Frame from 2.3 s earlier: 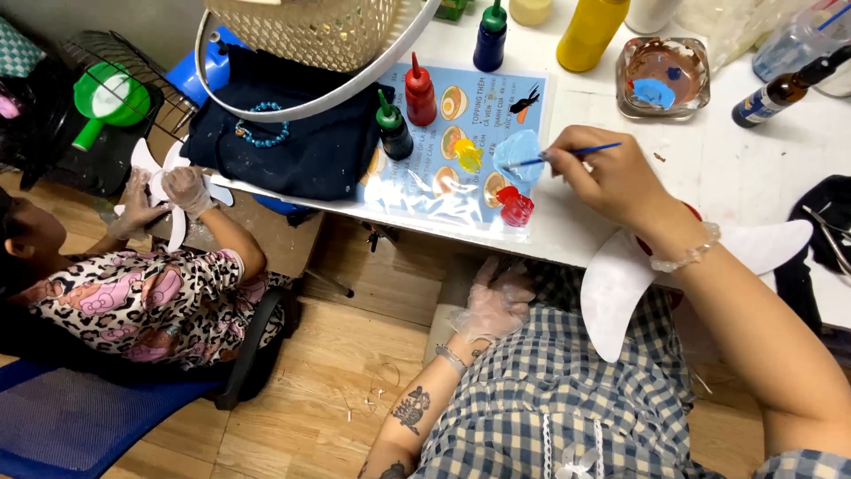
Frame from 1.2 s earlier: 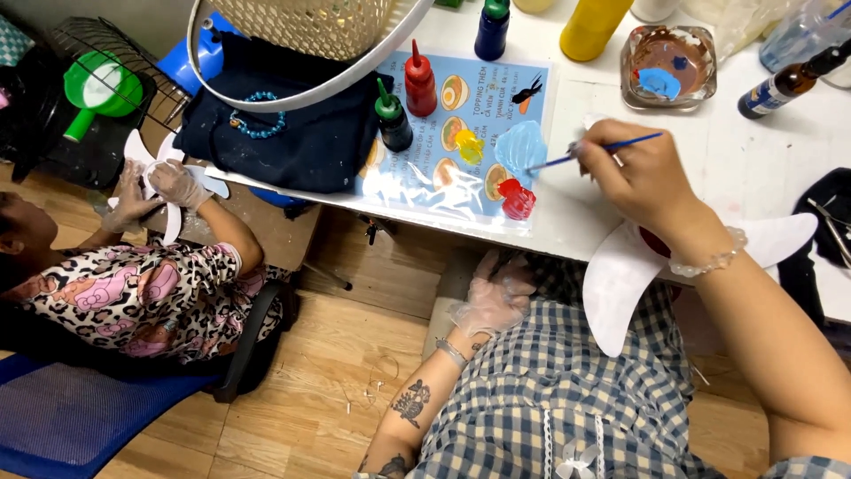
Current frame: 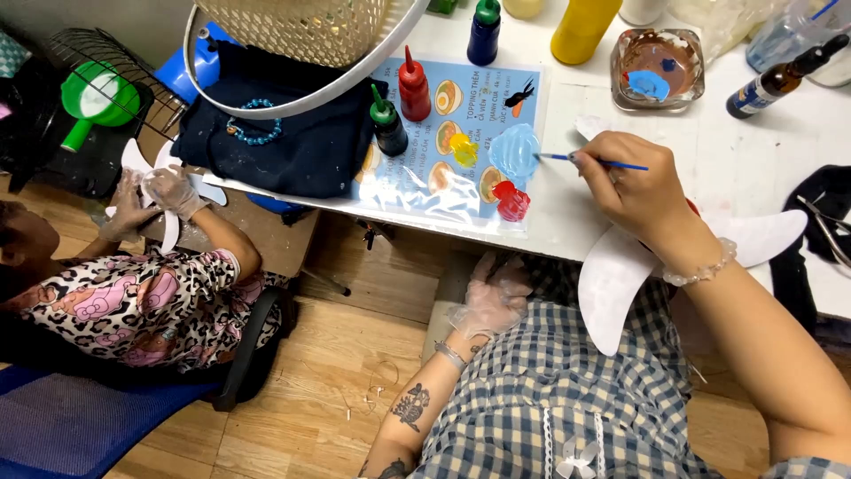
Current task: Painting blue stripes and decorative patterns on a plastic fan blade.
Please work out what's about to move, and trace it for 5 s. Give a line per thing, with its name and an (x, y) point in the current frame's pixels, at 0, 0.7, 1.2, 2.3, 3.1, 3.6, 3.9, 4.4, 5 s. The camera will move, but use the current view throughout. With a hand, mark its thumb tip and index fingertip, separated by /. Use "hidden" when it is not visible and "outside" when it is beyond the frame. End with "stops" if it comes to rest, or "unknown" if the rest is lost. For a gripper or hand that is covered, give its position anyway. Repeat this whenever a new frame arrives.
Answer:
thin blue paintbrush: (590, 161) (585, 167) (572, 159) (566, 156) (583, 150) (599, 142) (619, 104) (627, 123) (616, 152)
right hand: (577, 147)/(584, 166) (565, 157)/(570, 171) (559, 149)/(561, 161) (548, 149)/(552, 164) (569, 141)/(571, 161) (585, 137)/(579, 147) (614, 98)/(634, 88) (641, 120)/(658, 116) (664, 140)/(663, 136)

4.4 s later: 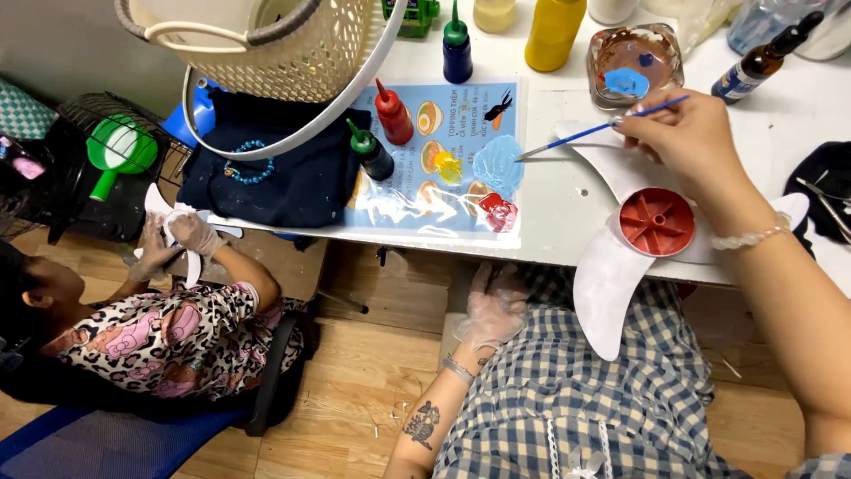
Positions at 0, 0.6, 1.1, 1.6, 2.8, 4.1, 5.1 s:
thin blue paintbrush: (602, 128) (597, 156) (598, 140) (573, 178) stops
dark blue paint bottle: (457, 61) (457, 61) (457, 61) (457, 61) (511, 164) (619, 426) (622, 443)
green nozzle cap: (455, 29) (455, 29) (455, 29) (455, 29) (543, 143) (671, 439) (687, 459)
left hand: (489, 265)/(507, 271) (488, 269)/(506, 270) (454, 266)/(460, 266) (505, 67)/(414, 23) (552, 171)/(537, 123) (659, 453)/(657, 406) (613, 477)/(650, 446)
right hand: (618, 122)/(635, 117) (645, 139)/(643, 135) (649, 129)/(649, 126) (622, 146)/(623, 122) (559, 156)/(557, 86) (638, 452)/(659, 411) outside/(690, 443)

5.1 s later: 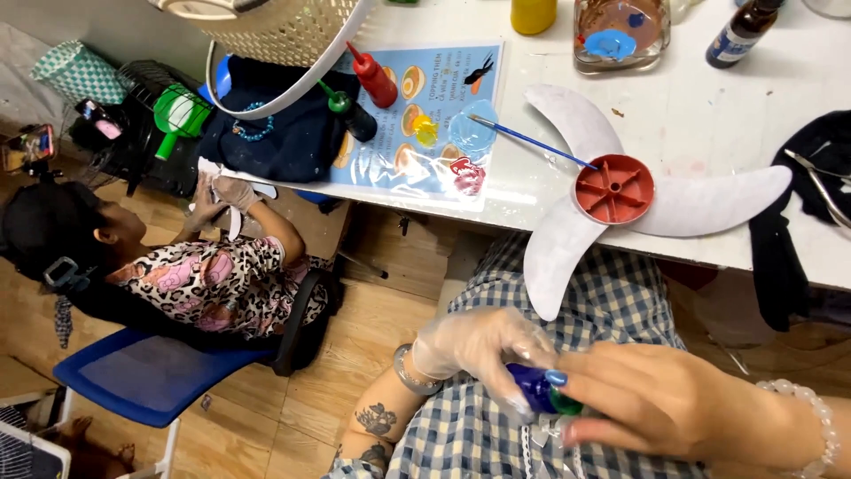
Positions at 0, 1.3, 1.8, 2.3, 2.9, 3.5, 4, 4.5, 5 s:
dark blue paint bottle: (529, 387) (405, 117) (428, 85) (434, 80) (435, 77) stops
green nozzle cap: (565, 398) (770, 327) (772, 337) (765, 335) (755, 331) (750, 329) stops
left hand: (518, 417)/(553, 391) (436, 135)/(405, 85) (442, 103)/(439, 53) (432, 97)/(448, 47) (431, 91)/(449, 43) (438, 88)/(450, 38) stops
right hand: (562, 442)/(563, 381) (786, 346)/(813, 286) (785, 356)/(804, 300) (782, 357)/(795, 298) (774, 352)/(780, 296) (766, 347)/(774, 296) stops

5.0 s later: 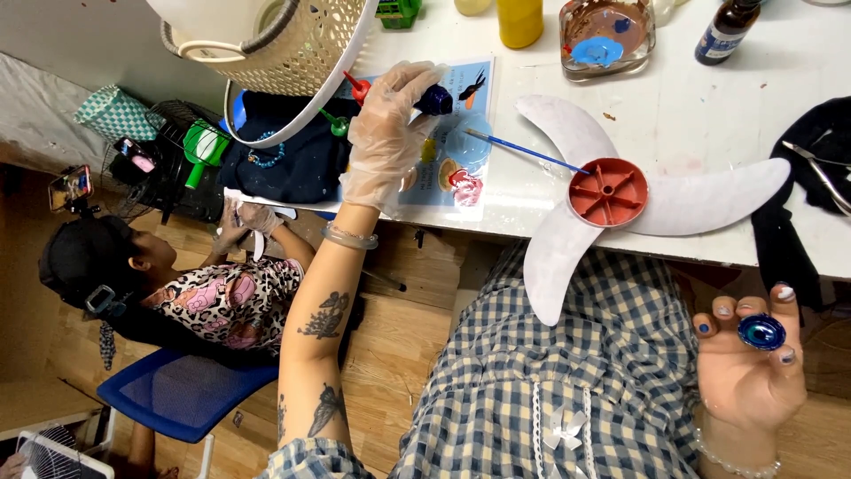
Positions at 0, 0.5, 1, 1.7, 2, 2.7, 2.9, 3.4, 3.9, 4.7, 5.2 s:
dark blue paint bottle: (431, 100) (413, 83) (467, 173) (485, 263) (470, 271) (466, 249) (471, 243) (489, 230) (438, 73) (426, 43) (425, 37)
green nozzle cap: (761, 331) (764, 333) (662, 290) (495, 261) (467, 269) (472, 234) (484, 226) (505, 217) (446, 55) (417, 20) (415, 11)
left hand: (434, 115)/(441, 69) (431, 99)/(415, 45) (483, 197)/(480, 146) (493, 282)/(494, 234) (471, 288)/(483, 245) (475, 270)/(458, 214) (480, 261)/(451, 208) (503, 248)/(479, 191) (456, 85)/(440, 36) (440, 33)/(426, 23) (437, 29)/(421, 7)
right hand: (777, 349)/(780, 297) (785, 352)/(787, 295) (639, 329)/(727, 263) (517, 283)/(495, 235) (498, 286)/(469, 249) (492, 260)/(485, 204) (499, 247)/(495, 193) (523, 189)/(528, 124) (819, 352)/(758, 308) (850, 331)/(806, 346) (846, 324)/(766, 307)

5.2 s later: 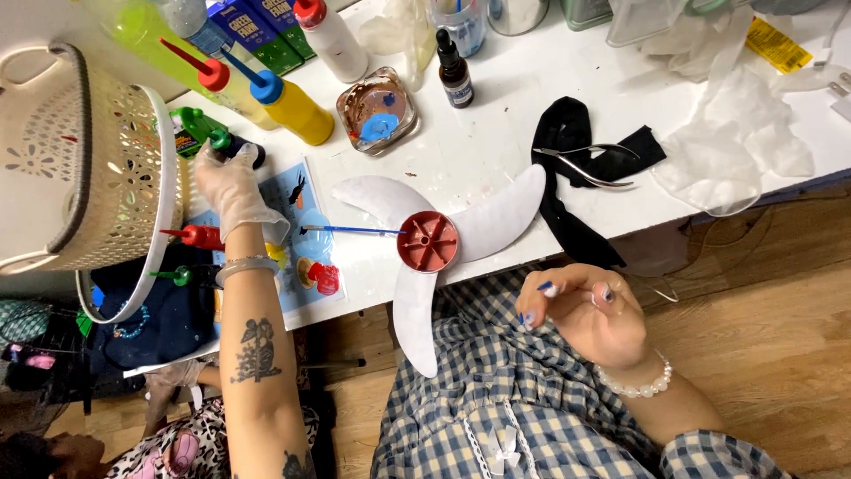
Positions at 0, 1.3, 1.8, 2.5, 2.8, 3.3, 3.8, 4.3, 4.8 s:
thin blue paintbrush: (354, 230) (354, 230) (354, 230) (354, 230) (347, 226) (336, 241) (318, 222) (316, 242) (303, 219)
left hand: (251, 143)/(228, 130) (287, 379)/(222, 361) (249, 372)/(189, 381) (364, 313)/(304, 307) stops
right hand: (600, 287)/(548, 296) (587, 263)/(636, 218) (642, 239)/(634, 256) (370, 241)/(343, 229) (368, 222)/(357, 227) (347, 236)/(329, 244) (312, 224)/(306, 227) (313, 245)/(305, 249) (301, 221)/(294, 227)

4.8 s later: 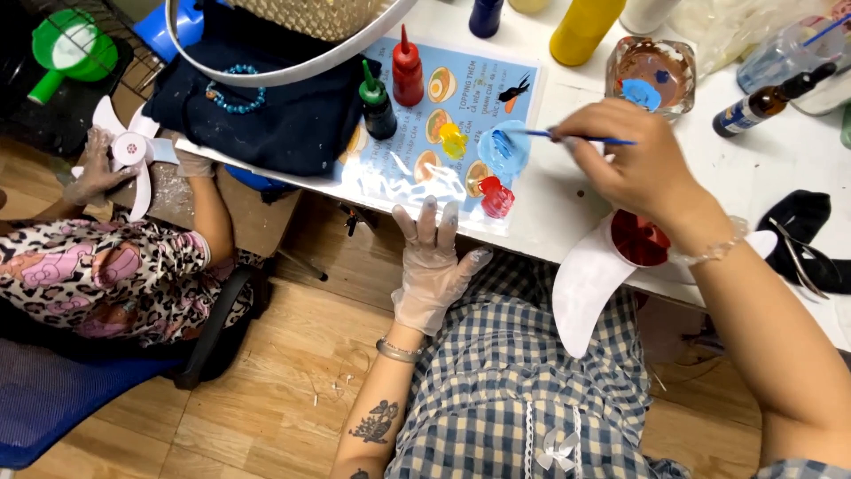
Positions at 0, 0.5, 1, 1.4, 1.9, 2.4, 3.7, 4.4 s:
thin blue paintbrush: (569, 136) (566, 144) (573, 144) (555, 147) (572, 143) (559, 134) (568, 141) (567, 141)
right hand: (568, 136)/(555, 136) (565, 147)/(559, 148) (564, 145)/(557, 146) (555, 147)/(538, 152) (575, 137)/(564, 152) (564, 134)/(550, 140) (575, 140)/(559, 151) (563, 137)/(559, 148)

